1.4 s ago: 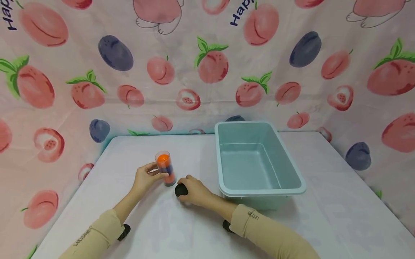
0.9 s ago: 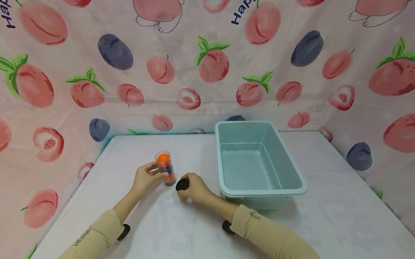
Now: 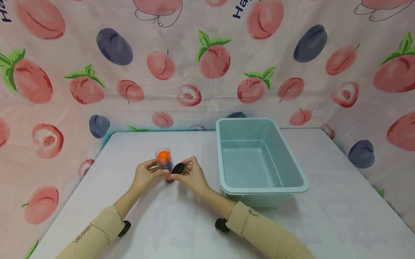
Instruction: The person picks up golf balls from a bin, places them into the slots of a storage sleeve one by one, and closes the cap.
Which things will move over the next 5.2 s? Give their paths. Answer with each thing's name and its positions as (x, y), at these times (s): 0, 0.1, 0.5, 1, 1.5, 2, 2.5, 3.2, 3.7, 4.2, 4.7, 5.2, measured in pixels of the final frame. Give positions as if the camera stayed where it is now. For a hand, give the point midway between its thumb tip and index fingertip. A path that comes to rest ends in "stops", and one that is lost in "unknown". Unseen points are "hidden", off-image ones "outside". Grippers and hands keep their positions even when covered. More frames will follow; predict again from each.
black round cap: (178, 169) (176, 166) (175, 155) (168, 149) (163, 150) stops
left hand: (167, 164) (166, 164) (166, 164) (167, 164) (166, 164) (166, 165) (167, 165) (167, 164) (167, 166) (165, 164) (159, 156) (159, 164)
right hand: (178, 169) (177, 166) (174, 155) (165, 148) (158, 149) (157, 152) (159, 156) (161, 157) (161, 158) (164, 156) (181, 157) (181, 165)

